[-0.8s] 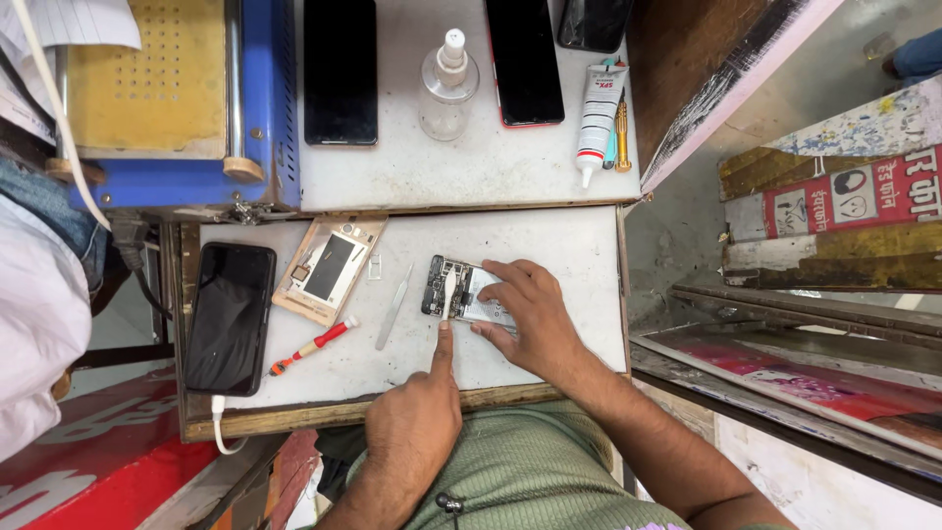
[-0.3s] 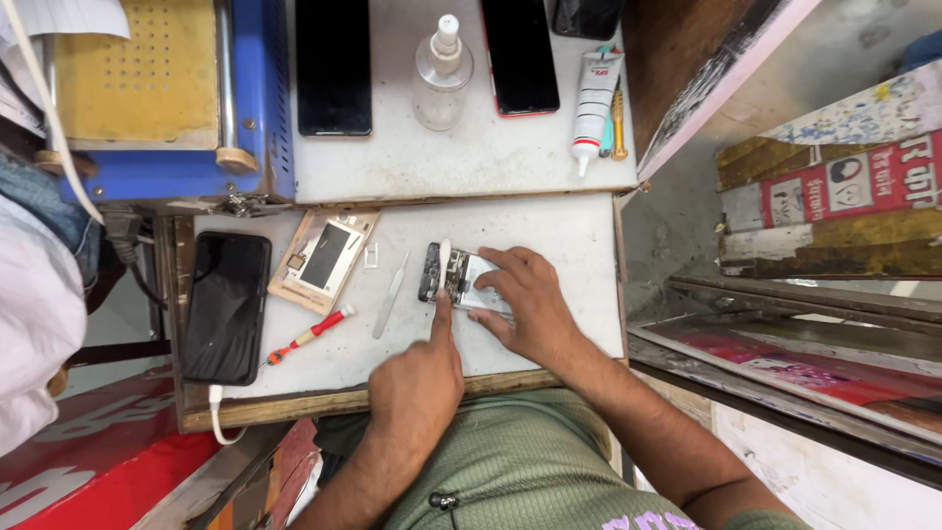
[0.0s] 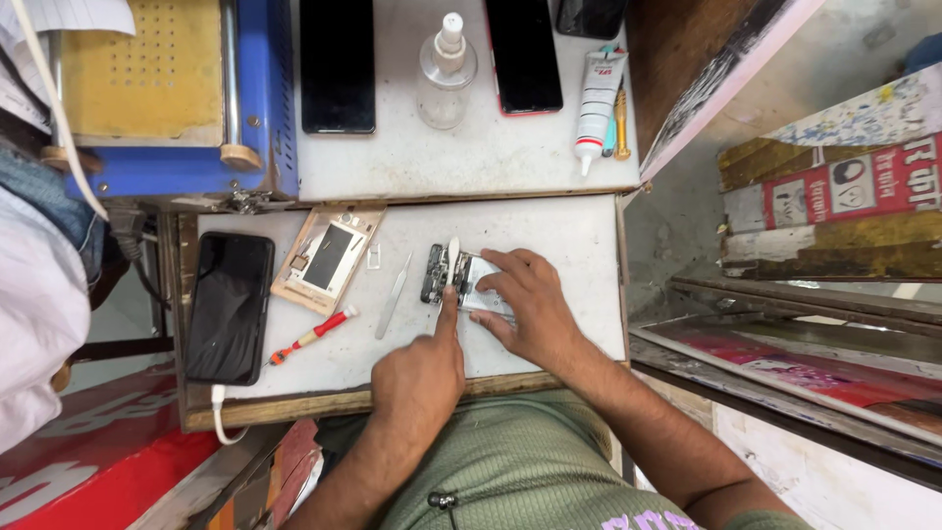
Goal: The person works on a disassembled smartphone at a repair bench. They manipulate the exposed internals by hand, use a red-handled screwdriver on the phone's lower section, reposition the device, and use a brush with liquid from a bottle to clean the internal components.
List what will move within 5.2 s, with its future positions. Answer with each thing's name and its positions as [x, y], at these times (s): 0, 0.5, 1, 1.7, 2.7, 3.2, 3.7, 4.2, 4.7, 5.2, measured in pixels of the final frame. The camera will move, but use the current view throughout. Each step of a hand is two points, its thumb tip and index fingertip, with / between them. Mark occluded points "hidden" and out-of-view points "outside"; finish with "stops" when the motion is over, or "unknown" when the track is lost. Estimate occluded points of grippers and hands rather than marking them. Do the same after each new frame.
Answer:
white toothbrush: [450, 275] [452, 298] [445, 275] [437, 314] [443, 297] [450, 309] [445, 325] [443, 323] [305, 316] [274, 293]
left hand: [458, 347]/[449, 295] [453, 361]/[449, 303] [450, 348]/[442, 293] [434, 387]/[431, 327] [439, 368]/[438, 313] [446, 382]/[442, 322] [439, 394]/[437, 336] [436, 393]/[437, 335] [301, 357]/[281, 325] [284, 342]/[267, 312]
right hand: [478, 318]/[483, 287] [477, 321]/[484, 288] [476, 319]/[483, 289] [476, 320]/[484, 288] [477, 319]/[483, 288] [477, 319]/[484, 288] [477, 321]/[485, 286] [478, 324]/[483, 284] [490, 324]/[484, 284] [516, 313]/[470, 287]

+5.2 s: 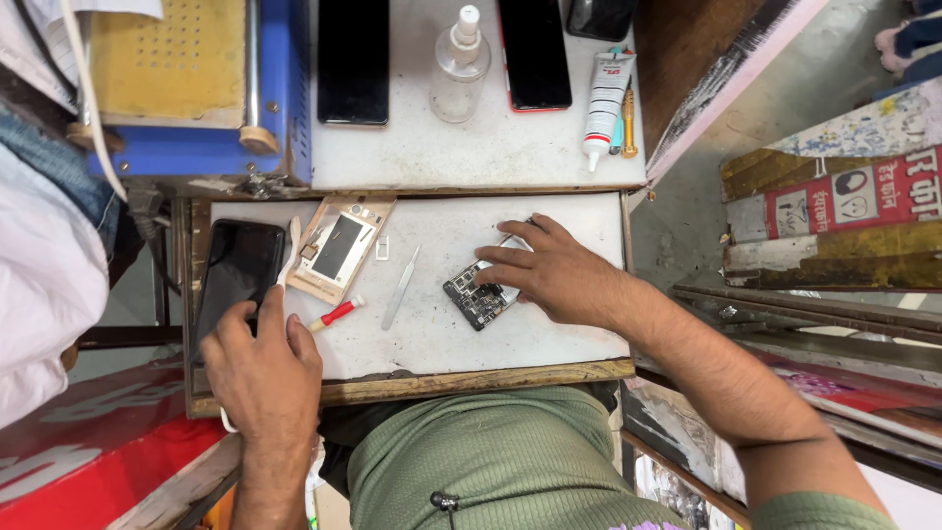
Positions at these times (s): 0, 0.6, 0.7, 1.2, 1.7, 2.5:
disassembled smartphone: [497, 280] [510, 260] [499, 254] stops
metal tweezers: [399, 290] [399, 290] [399, 290] [406, 271] [434, 288] [480, 313]
left hand: [290, 328]/[274, 296] [474, 332]/[470, 305] [493, 354]/[497, 330] [415, 293]/[394, 274] [437, 317]/[442, 289] [474, 321]/[476, 308]
right hand: [520, 305]/[475, 278] [536, 285]/[539, 255] [530, 269]/[528, 244] [486, 309]/[498, 248] [508, 293]/[508, 255] [510, 290]/[509, 258]

